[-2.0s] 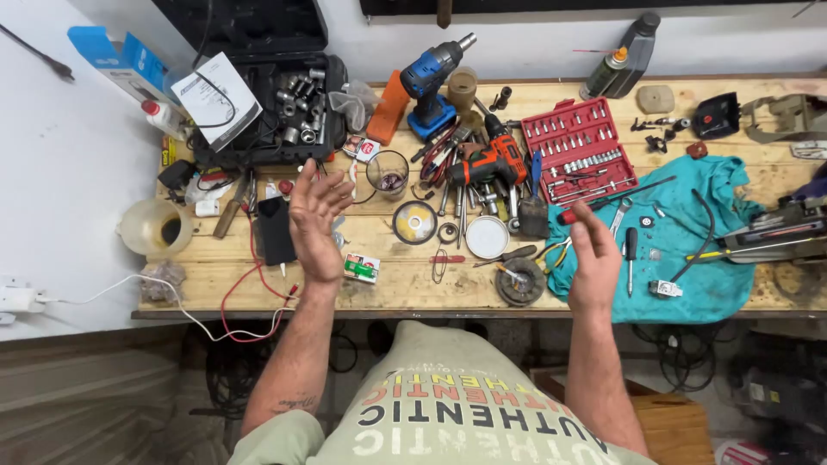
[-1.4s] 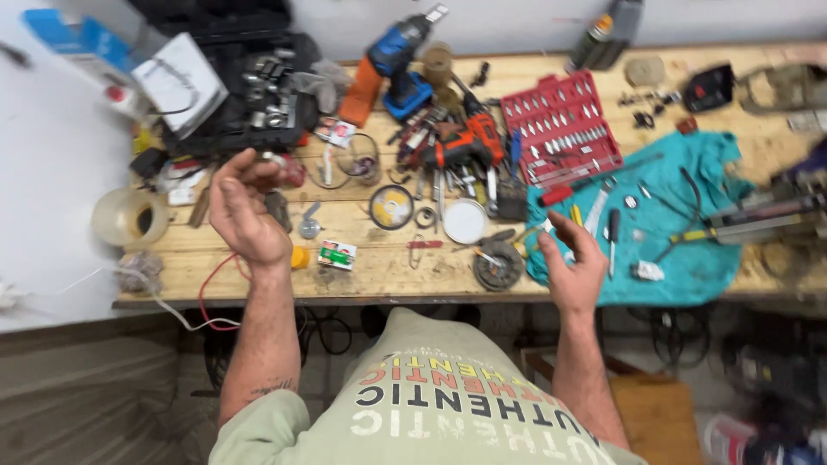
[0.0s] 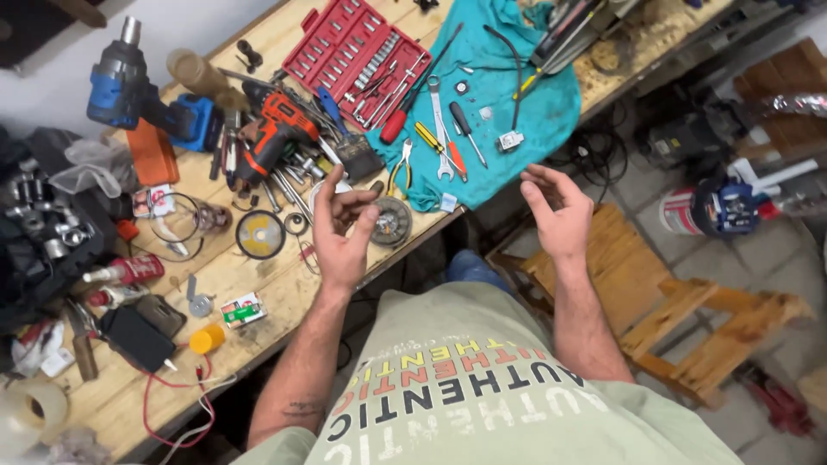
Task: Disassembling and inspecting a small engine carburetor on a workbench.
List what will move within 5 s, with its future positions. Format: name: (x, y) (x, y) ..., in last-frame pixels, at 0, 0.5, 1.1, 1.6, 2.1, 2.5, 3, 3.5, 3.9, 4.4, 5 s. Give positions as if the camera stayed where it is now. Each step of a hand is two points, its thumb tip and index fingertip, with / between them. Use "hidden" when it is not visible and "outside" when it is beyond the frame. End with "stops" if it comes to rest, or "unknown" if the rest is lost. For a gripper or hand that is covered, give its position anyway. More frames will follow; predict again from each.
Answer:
small silver carburetor body: (509, 141) (509, 141) (509, 141) (509, 141) (509, 141) (509, 141) (515, 177) stops
left hand: (377, 209)/(336, 168) (480, 152)/(453, 121) (516, 172)/(490, 133) (515, 153)/(479, 110) (521, 155)/(502, 124) (527, 196)/(511, 155) (519, 188)/(508, 164) (518, 182)/(511, 164) (517, 180)/(504, 164) (482, 190)/(473, 179) (501, 188)/(491, 177)
right hand: (523, 186)/(529, 169) (580, 91)/(583, 69) (586, 150)/(589, 126) (545, 180)/(532, 128) (531, 182)/(513, 124) (537, 185)/(528, 144) (531, 184)/(523, 161) (532, 178)/(521, 156) (529, 177)/(521, 157) stops

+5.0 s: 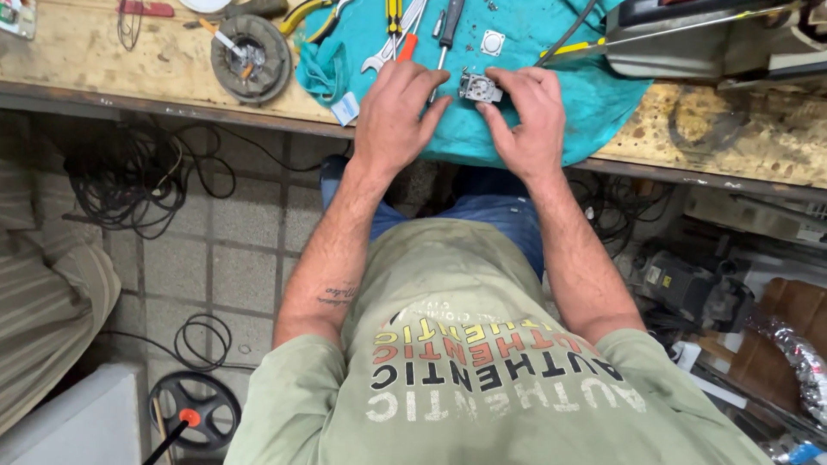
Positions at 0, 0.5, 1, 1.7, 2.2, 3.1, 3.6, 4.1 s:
small silver carburetor body: (479, 89) (476, 88) (502, 79) (507, 73) (504, 72) (479, 84) (477, 81) hidden
tiny metal needle valve: hidden hidden hidden hidden hidden (470, 43) (478, 43) (548, 54)
left hand: (447, 100)/(444, 74) (436, 86)/(438, 71) (420, 69)/(421, 59) (455, 67)/(454, 55) (453, 61)/(455, 55) (462, 45)/(462, 34) (468, 50)/(472, 42) (532, 60)/(532, 42)
right hand: (481, 108)/(489, 71) (478, 107)/(485, 72) (495, 98)/(513, 63) (503, 93)/(521, 57) (498, 94)/(519, 58) (479, 106)/(489, 65) (481, 107)/(496, 62) (536, 67)/(570, 40)

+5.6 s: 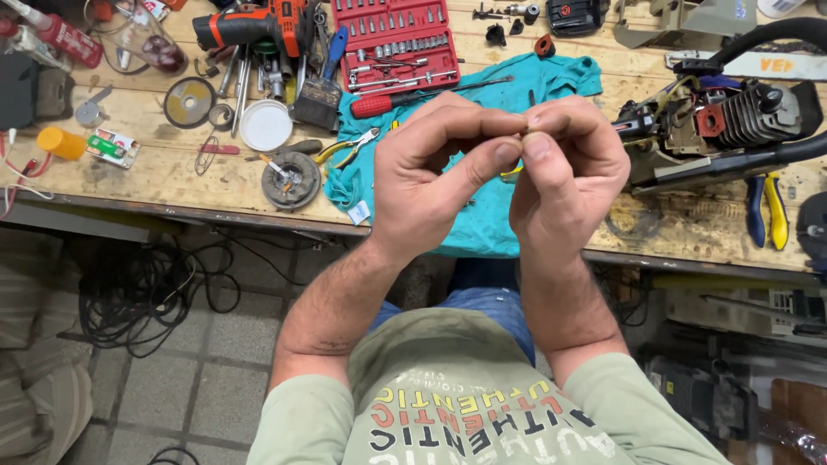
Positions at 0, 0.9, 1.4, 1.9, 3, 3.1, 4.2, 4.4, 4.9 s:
tiny metal needle valve: (523, 134) (559, 104) (538, 92) (516, 101) (492, 111) (491, 113) (477, 160) (474, 157) (473, 149)
left hand: (514, 157)/(516, 129) (540, 152)/(540, 99) (521, 140)/(518, 90) (500, 145)/(496, 106) (474, 154)/(469, 123) (471, 156)/(462, 123) (459, 181)/(425, 128) (453, 180)/(422, 135) (455, 170)/(429, 135)
right hand: (540, 144)/(544, 132) (586, 126)/(577, 102) (560, 115)/(564, 91) (533, 120)/(552, 102) (491, 124)/(516, 124) (488, 126)/(516, 124) (484, 167)/(504, 146) (484, 165)/(500, 146) (481, 155)/(498, 137)

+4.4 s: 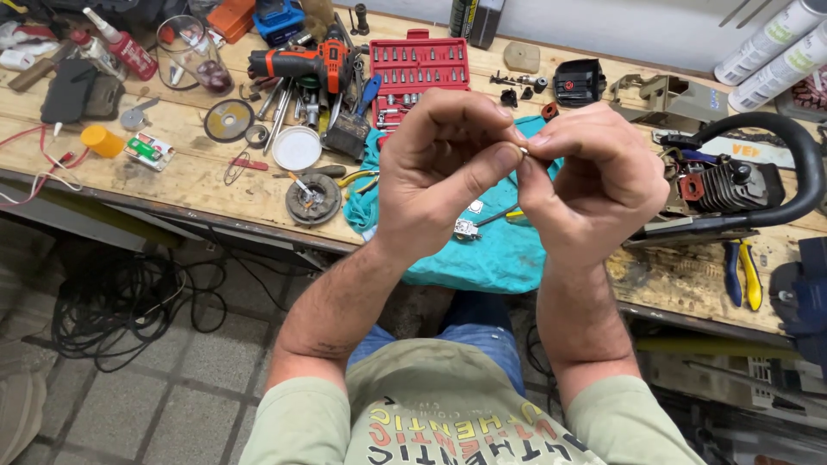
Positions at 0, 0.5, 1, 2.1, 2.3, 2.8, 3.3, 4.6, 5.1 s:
tiny metal needle valve: (523, 150) (522, 145) (523, 145) (519, 147) (512, 149) (518, 151) (518, 153) (482, 225) (475, 232)
left hand: (507, 164)/(493, 122) (508, 158)/(497, 124) (504, 153)/(500, 115) (506, 159)/(497, 116) (496, 153)/(493, 119) (505, 164)/(501, 127) (506, 164)/(502, 130) (476, 227)/(479, 217) (467, 233)/(473, 223)
right hand: (525, 165)/(544, 145) (522, 159)/(541, 140) (524, 158)/(540, 142) (518, 162)/(533, 148) (514, 161)/(533, 150) (519, 167)/(534, 156) (518, 168)/(532, 153) (485, 234)/(488, 227) (479, 242)/(481, 233)

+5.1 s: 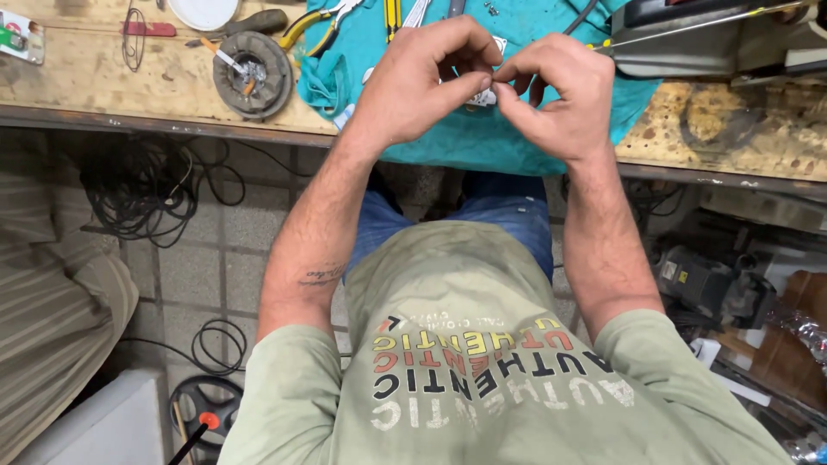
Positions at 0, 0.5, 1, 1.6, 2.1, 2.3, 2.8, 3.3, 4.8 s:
tiny metal needle valve: (492, 78) (466, 57) hidden hidden (460, 74) (462, 75) (466, 74) (468, 79) hidden
left hand: (479, 84)/(490, 65) (436, 77)/(456, 59) (434, 68)/(445, 53) (438, 80)/(443, 63) (452, 88)/(456, 67) (453, 81)/(453, 67) (455, 77)/(458, 63) (458, 83)/(455, 70) (447, 72)/(452, 61)
right hand: (501, 89)/(503, 76) (464, 125)/(476, 78) (471, 116)/(481, 79) (469, 114)/(479, 79) (473, 109)/(485, 74) (474, 108)/(484, 72) (473, 107)/(484, 71) (474, 108)/(484, 74) (491, 92)/(492, 72)

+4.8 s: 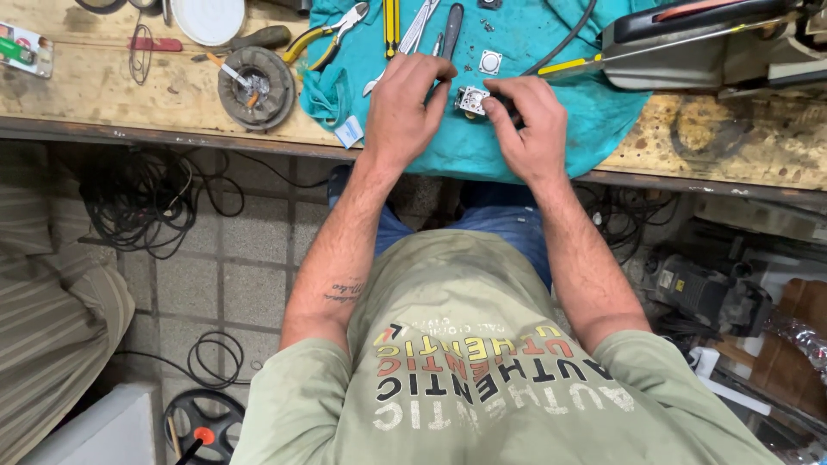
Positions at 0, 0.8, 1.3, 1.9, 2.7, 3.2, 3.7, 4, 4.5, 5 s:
left hand: (445, 86)/(450, 75) (442, 82)/(447, 72) (439, 85)/(443, 64) (429, 87)/(428, 68) (447, 81)/(449, 63) (444, 82)/(446, 65) (459, 82)/(458, 67) (466, 87)/(468, 72) (462, 77)/(461, 63) (458, 78)/(458, 63)
right hand: (487, 104)/(488, 85) (493, 98)/(494, 85) (506, 76)/(507, 72) (484, 69)/(476, 55) (483, 67)/(482, 59) (488, 64)/(482, 54) (488, 73)/(491, 54) (489, 79)/(494, 62) (478, 74)/(483, 58) (476, 71)/(480, 56)

